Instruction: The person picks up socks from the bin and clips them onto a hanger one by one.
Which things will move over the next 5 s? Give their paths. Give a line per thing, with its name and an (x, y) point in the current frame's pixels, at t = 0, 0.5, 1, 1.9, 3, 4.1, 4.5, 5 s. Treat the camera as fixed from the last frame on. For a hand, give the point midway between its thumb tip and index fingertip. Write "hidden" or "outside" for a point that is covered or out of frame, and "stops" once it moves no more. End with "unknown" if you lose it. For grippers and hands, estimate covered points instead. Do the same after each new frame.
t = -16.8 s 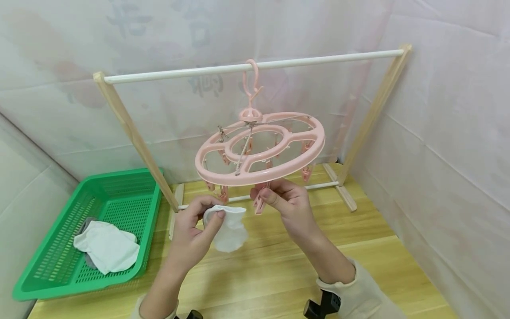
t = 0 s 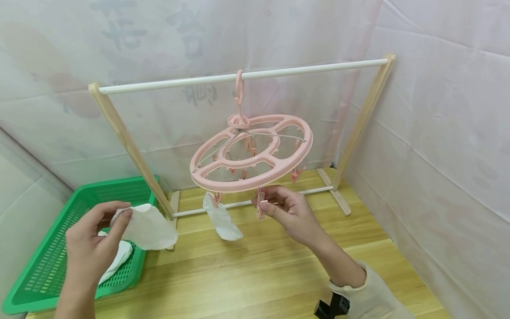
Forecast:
white sock: (148, 227) (177, 229) (201, 229) (226, 228) (242, 229) (247, 229) (252, 230) (256, 231)
left hand: (133, 210) (171, 213) (196, 214) (228, 214) (247, 213) (250, 212) (240, 205) (253, 188)

